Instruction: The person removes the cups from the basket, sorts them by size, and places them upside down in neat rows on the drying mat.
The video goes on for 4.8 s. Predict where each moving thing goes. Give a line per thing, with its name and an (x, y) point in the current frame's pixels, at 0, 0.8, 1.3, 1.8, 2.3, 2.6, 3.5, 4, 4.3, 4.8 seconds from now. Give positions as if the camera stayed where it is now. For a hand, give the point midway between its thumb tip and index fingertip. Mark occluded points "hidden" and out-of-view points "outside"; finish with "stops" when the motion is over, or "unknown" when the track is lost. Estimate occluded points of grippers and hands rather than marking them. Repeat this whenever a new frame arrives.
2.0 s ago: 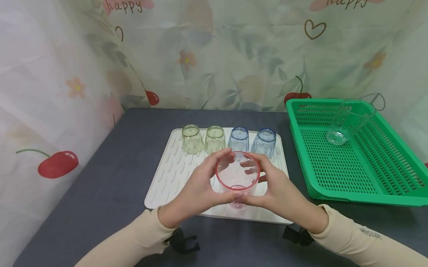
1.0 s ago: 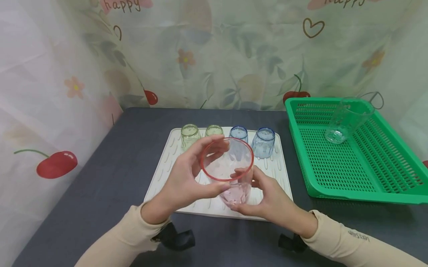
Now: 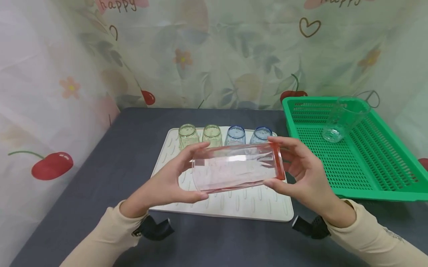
tall pink transparent cup: (237, 168) (227, 157) (212, 161) (207, 168) stops
left hand: (210, 167) (187, 172) (184, 180) unknown
right hand: (263, 160) (230, 147) (212, 150) (205, 154) (204, 153) stops

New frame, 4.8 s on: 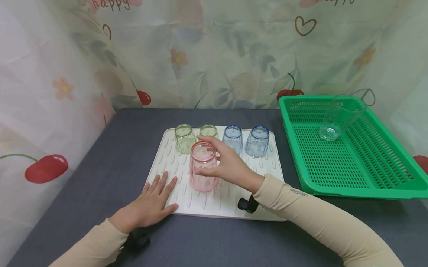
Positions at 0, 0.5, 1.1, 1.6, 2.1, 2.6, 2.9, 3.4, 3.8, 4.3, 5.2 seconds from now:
right hand: (197, 153) (201, 151) (239, 126) (324, 83) (364, 77) (361, 86) (357, 90) (350, 93) (345, 98) (345, 103) (338, 110)

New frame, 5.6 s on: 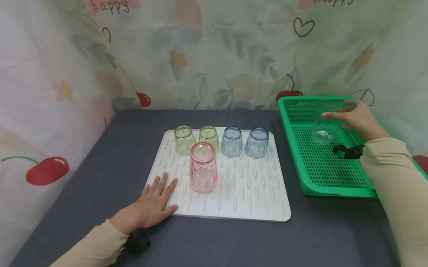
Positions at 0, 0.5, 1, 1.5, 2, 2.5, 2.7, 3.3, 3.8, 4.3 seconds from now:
tall clear cup: (334, 121) (332, 103) (318, 102) (277, 138) (249, 175) (241, 190) (240, 193) (240, 194) (237, 190) (232, 187)
left hand: (180, 190) (175, 181) (167, 155) (193, 167) (220, 181) (231, 187) (234, 188) (236, 189) (231, 183) (225, 179)
right hand: (330, 106) (334, 88) (319, 95) (280, 134) (250, 173) (242, 188) (241, 190) (240, 191) (239, 196) (237, 198)

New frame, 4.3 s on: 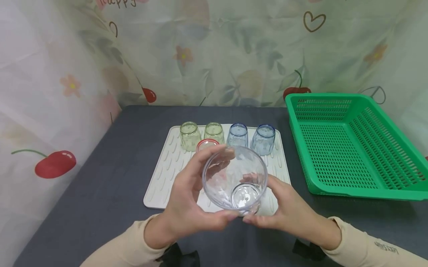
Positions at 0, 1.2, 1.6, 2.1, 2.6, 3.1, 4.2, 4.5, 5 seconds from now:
tall clear cup: (239, 184) (259, 174) (278, 180) (265, 175) (258, 171) (255, 166) (250, 163) stops
left hand: (232, 176) (224, 176) (228, 180) (196, 159) (174, 150) (183, 168) unknown
right hand: (243, 196) (296, 164) (289, 161) (266, 160) (258, 154) (256, 150) (249, 149) stops

